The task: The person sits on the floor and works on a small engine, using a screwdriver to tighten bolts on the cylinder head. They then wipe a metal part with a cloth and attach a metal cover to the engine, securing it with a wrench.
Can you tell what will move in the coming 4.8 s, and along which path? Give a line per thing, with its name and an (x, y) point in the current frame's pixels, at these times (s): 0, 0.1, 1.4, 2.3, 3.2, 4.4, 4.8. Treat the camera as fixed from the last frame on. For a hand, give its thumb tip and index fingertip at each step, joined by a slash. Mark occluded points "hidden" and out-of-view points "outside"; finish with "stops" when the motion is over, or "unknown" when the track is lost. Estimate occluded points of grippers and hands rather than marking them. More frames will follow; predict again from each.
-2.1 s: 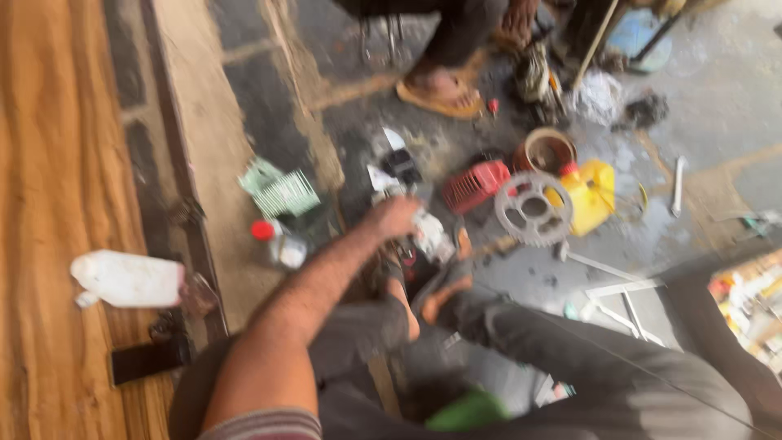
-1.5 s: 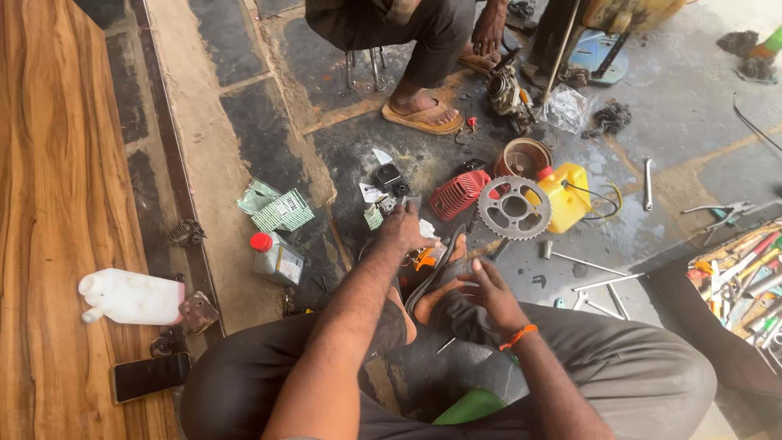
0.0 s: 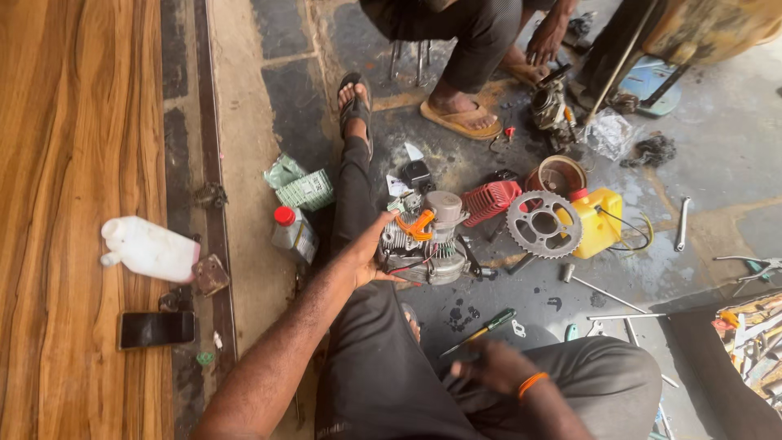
small silver engine with orange starter handle: (425, 242) (427, 245) (480, 217) (526, 255) (555, 227) (599, 267) (540, 221)
left hand: (394, 207)/(407, 227) (394, 217)/(410, 239) (443, 241)/(426, 225) (462, 233)/(461, 255) (423, 221)/(495, 217) (430, 215)/(476, 230) (455, 210)/(482, 223)
right hand: (456, 368)/(469, 343) (494, 302)/(522, 272) (567, 327)/(579, 307) (543, 266)/(526, 259) (519, 336)/(554, 279) (522, 320)/(543, 262) (531, 276)/(518, 252)

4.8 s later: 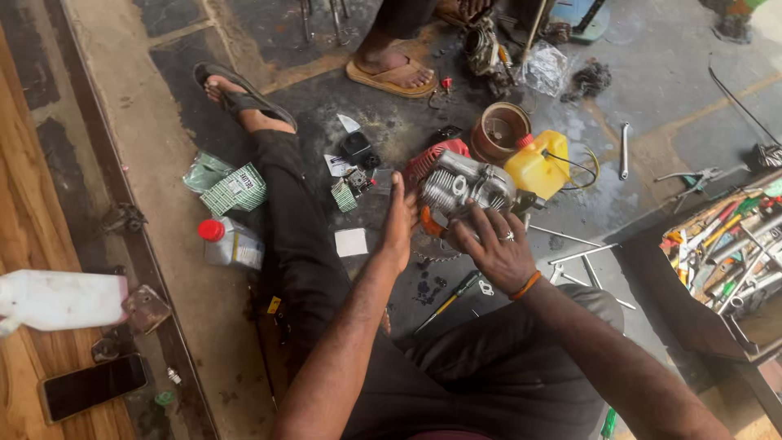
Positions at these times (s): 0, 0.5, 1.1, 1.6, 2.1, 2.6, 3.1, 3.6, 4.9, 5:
small silver engine with orange starter handle: (467, 196) (469, 211) (468, 213) (447, 217) stops
yellow plastic fuel tank with red cap: (539, 165) (539, 165) (539, 165) (539, 165) (539, 165) (539, 165) (539, 165) (539, 165) (552, 165) (575, 153)
left hand: (385, 181)/(419, 186) (440, 197)/(438, 193) (433, 200)/(430, 197) (309, 308)/(290, 301) (277, 320)/(289, 313) (289, 332)/(287, 320) (317, 308)/(277, 301) (358, 275)/(298, 272) (339, 279)/(281, 283) (338, 278)/(280, 283)
right hand: (472, 241)/(456, 219) (466, 262)/(435, 246) (458, 281)/(469, 244) (533, 283)/(550, 262) (430, 330)/(443, 311) (430, 343)/(430, 320) (454, 340)/(449, 314) (553, 306)/(580, 290) (510, 186)/(533, 152) (544, 182)/(571, 155)

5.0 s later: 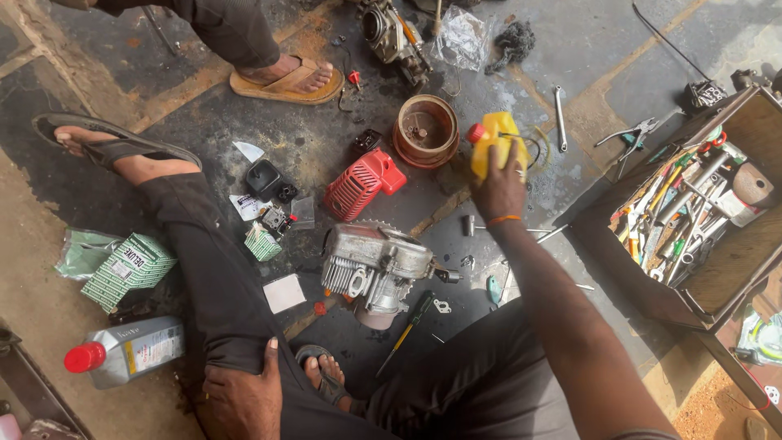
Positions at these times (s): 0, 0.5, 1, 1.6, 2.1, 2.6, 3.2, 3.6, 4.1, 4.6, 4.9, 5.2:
yellow plastic fuel tank with red cap: (499, 145) (541, 161) (526, 187) stops
dark grey metal gasket plate: hidden hidden hidden (530, 242) outside (410, 436) (410, 439) (409, 435) (404, 422) (403, 415) (403, 421) (395, 432)
left hand: (274, 347)/(204, 376) (273, 349)/(200, 379) (273, 357)/(199, 385) (269, 350)/(194, 359) (416, 417)/(423, 403) (380, 437)/(384, 431) (376, 433)/outside (375, 429)/(385, 438) (378, 435)/(387, 424) (403, 437)/(411, 439) outside/(413, 431) outside/(415, 436)
right hand: (473, 184)/(495, 151) (496, 181)/(499, 166) (461, 176)/(470, 159) (544, 249)/(512, 258) outside outside outside outside outside/(418, 439) (433, 435)/(423, 430) (434, 438)/(425, 431) outside/(428, 435)

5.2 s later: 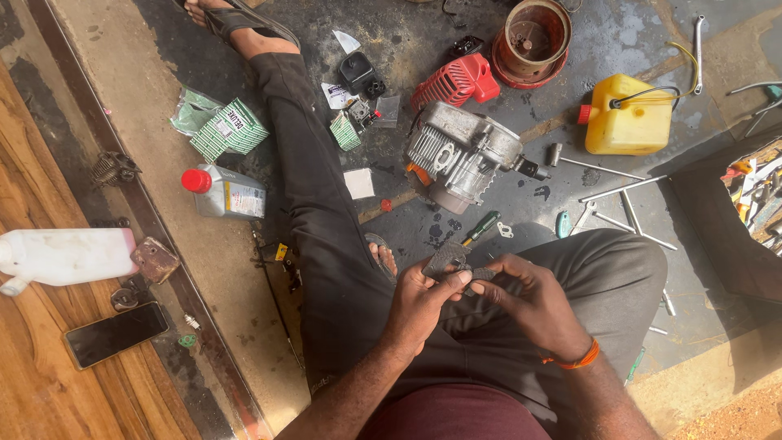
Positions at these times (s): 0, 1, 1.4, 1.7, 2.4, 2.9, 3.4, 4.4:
dark grey metal gasket plate: (451, 265) (363, 221) (443, 266) (432, 266) (463, 260) (527, 269) (589, 277) (587, 277)
blue cloth rag: (669, 279) (669, 279) (669, 279) (669, 279) (704, 275) (626, 258) (697, 240) (639, 309)
left hand: (464, 275)/(467, 275) (407, 249)/(406, 257) (448, 278)/(451, 281) (438, 286)/(437, 258) (456, 247)/(484, 237) (543, 225)/(573, 230) (581, 266)/(599, 260) (565, 259)/(594, 272)
right hand: (476, 290)/(478, 277) (489, 345)/(479, 332) (765, 171)/(735, 174) (613, 291)/(596, 285) (688, 275)/(691, 271) (540, 277)/(556, 241) (650, 244)/(658, 227) (573, 329)/(577, 303)

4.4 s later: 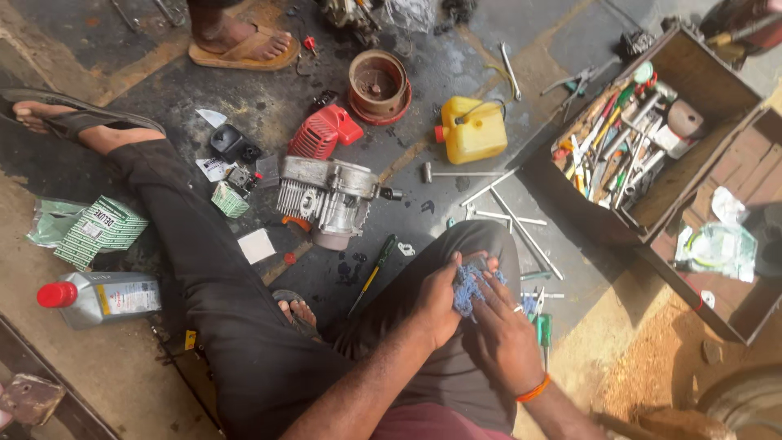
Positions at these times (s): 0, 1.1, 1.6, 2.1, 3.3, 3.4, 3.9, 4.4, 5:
dark grey metal gasket plate: (478, 264) (480, 276) (451, 269) hidden hidden (455, 260) (452, 267) (449, 275) (407, 305)
blue cloth rag: (470, 288) (524, 291) (441, 308) (471, 244) (461, 251) (448, 283) (482, 259) (587, 266) (547, 279)
left hand: (455, 255)/(482, 258) (466, 256)/(489, 246) (413, 234)/(460, 228) (473, 269)/(491, 260) (451, 249)/(468, 248) (443, 251)/(459, 250) (476, 271)/(475, 253) (427, 254)/(467, 255) (417, 305)/(392, 259)
right hand: (478, 316)/(471, 292) (557, 269)/(519, 261) (448, 331)/(457, 302) (477, 262)/(480, 238) (459, 286)/(461, 255) (449, 309)/(442, 282) (505, 264)/(495, 242) (602, 247)/(595, 249) (426, 284)/(418, 289)

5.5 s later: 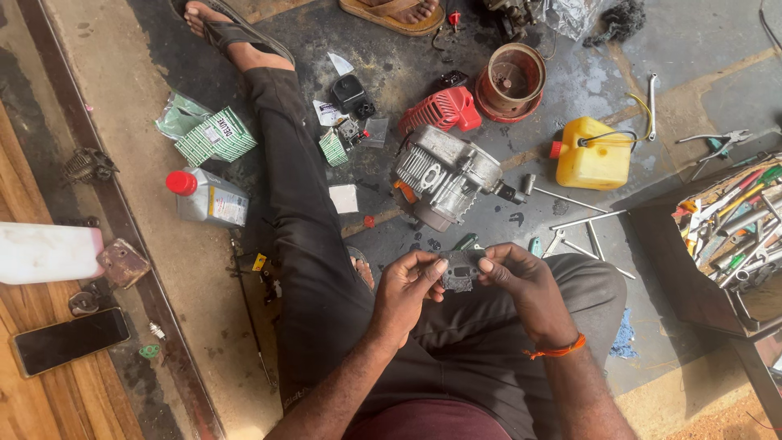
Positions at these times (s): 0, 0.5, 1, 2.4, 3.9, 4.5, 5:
dark grey metal gasket plate: (461, 269) (441, 234) (428, 180) (423, 180) (425, 178) (425, 177) (431, 181)
left hand: (445, 264)/(448, 266) (420, 234)/(425, 233) (412, 187)/(410, 185) (410, 188)/(409, 190) (406, 180)/(408, 184) (406, 175)/(408, 183) (338, 228)/(297, 208)
right hand: (484, 263)/(480, 264) (466, 218)/(459, 218) (491, 237)/(487, 235) (467, 248)/(479, 228) (437, 190)/(445, 160) (430, 189)/(439, 155) (542, 250)/(573, 218)

